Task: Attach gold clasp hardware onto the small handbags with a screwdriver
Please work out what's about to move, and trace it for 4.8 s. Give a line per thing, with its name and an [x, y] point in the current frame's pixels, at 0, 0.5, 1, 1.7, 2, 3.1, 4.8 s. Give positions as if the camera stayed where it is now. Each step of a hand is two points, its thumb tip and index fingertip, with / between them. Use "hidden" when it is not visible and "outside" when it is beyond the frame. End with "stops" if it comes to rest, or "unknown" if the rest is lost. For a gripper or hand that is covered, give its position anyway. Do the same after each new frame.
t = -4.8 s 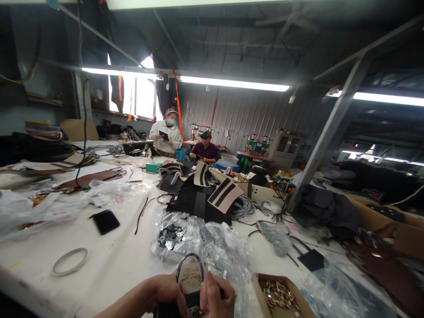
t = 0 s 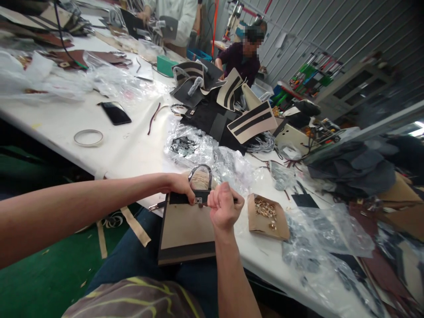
dark metal hand tool: [219, 203] [210, 190] [215, 202] [210, 190] [217, 204] [203, 188] [209, 194]
right hand: [226, 183]/[222, 207] [219, 158]/[223, 179] [225, 184]/[219, 207] [219, 156]/[220, 182] [228, 185]/[221, 207] [205, 150]/[210, 172] [221, 169]/[221, 191]

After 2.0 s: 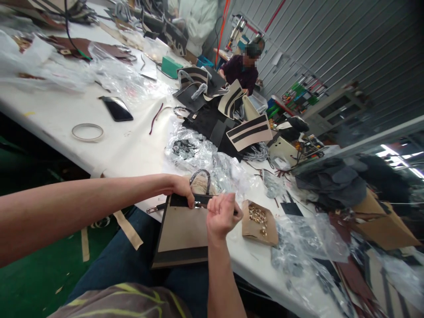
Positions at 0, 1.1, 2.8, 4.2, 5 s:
beige and black handbag: [182, 230] [186, 228] [185, 229] [192, 238] [196, 232]
dark metal hand tool: [217, 208] [205, 191] [210, 197] [236, 203] [236, 203]
left hand: [193, 210]/[195, 206] [188, 210]/[196, 205] [188, 209]/[193, 205] [199, 204]/[206, 188] [188, 196]/[187, 195]
right hand: [232, 191]/[223, 211] [210, 155]/[213, 176] [227, 175]/[223, 196] [225, 220]/[217, 212] [227, 198]/[226, 198]

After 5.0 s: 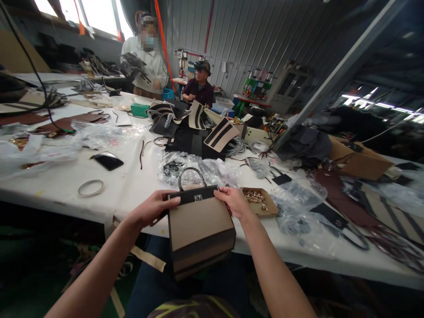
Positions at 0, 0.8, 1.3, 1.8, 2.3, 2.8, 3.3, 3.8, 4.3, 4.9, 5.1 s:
beige and black handbag: [201, 228] [196, 237] stops
left hand: [183, 202]/[185, 204] [183, 200]/[176, 196] [183, 200]/[178, 196] unknown
right hand: [215, 193]/[217, 194] [213, 199]/[214, 192] [215, 199]/[217, 188] [216, 198]/[218, 188] [217, 199]/[216, 190] [218, 197]/[216, 191] [218, 183]/[212, 178] [215, 190]/[216, 192] [221, 189]/[216, 188] [220, 185]/[220, 185] [219, 186]/[221, 182]

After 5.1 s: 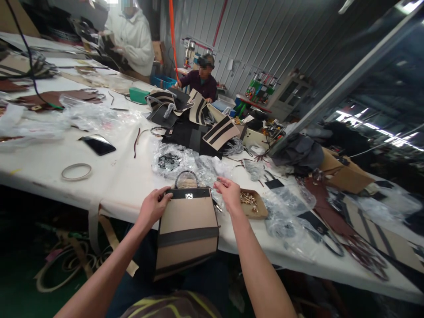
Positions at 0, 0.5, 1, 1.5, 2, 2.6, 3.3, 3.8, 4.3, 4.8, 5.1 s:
small metal clasp plate: [215, 184] [216, 186] [213, 191] [205, 199] [173, 193] [168, 193] [167, 194] [166, 194] [167, 195] [170, 197] [171, 197]
right hand: [215, 183]/[216, 179] [215, 185]/[216, 184] [210, 192]/[213, 189] [203, 196]/[205, 188] [179, 195]/[172, 196] [171, 199]/[167, 199] [170, 196]/[168, 195] [170, 196]/[167, 196] [171, 200]/[167, 197] [190, 200]/[184, 197] [201, 210]/[197, 208]

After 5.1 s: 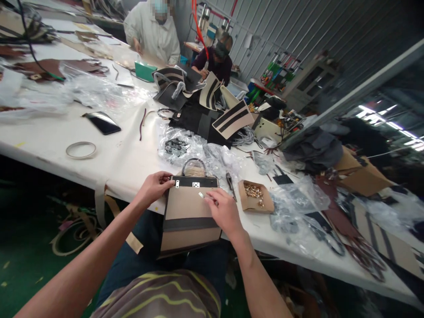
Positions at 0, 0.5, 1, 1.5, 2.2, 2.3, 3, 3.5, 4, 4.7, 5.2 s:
dark metal hand tool: [231, 186] [231, 186] hidden hidden hidden hidden hidden hidden [232, 186] [253, 192] [229, 180]
small metal clasp plate: [201, 194] [201, 195] hidden hidden [215, 184] stops
left hand: [176, 182]/[174, 178] [178, 177]/[174, 170] [207, 193]/[214, 178] [209, 193]/[216, 180] [210, 194]/[216, 180] [209, 194]/[216, 180] [209, 193]/[215, 179] [209, 193]/[214, 180] [209, 195]/[214, 180] [211, 196]/[211, 174] [213, 192]/[212, 179]
right hand: [209, 200]/[205, 197] [209, 199]/[200, 198] [219, 190]/[214, 181] [218, 187]/[212, 184] [218, 184]/[212, 181] [218, 183]/[211, 181] [217, 187]/[213, 183] [217, 187]/[214, 182] [228, 175]/[228, 173] [254, 174]/[252, 187] [230, 163]/[226, 181]

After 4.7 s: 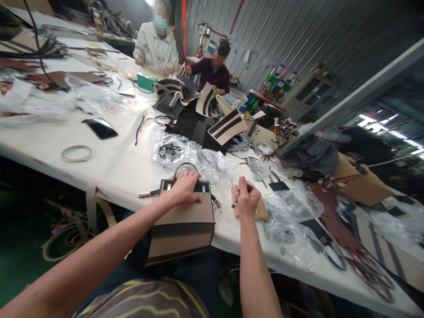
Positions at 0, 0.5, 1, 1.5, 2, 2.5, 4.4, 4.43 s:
dark metal hand tool: [242, 195] [217, 182] [214, 179] [212, 181] [214, 176] [206, 178] stops
left hand: [201, 199]/[202, 177] [202, 195]/[203, 182] [202, 186]/[204, 183] [201, 185]/[203, 183] [200, 186]/[202, 183] stops
right hand: [242, 177]/[240, 190] [215, 165]/[213, 183] [214, 164]/[214, 182] [208, 169]/[209, 186] [216, 156]/[219, 175] [202, 153]/[210, 164] [207, 165]/[210, 183] [207, 166]/[209, 184]

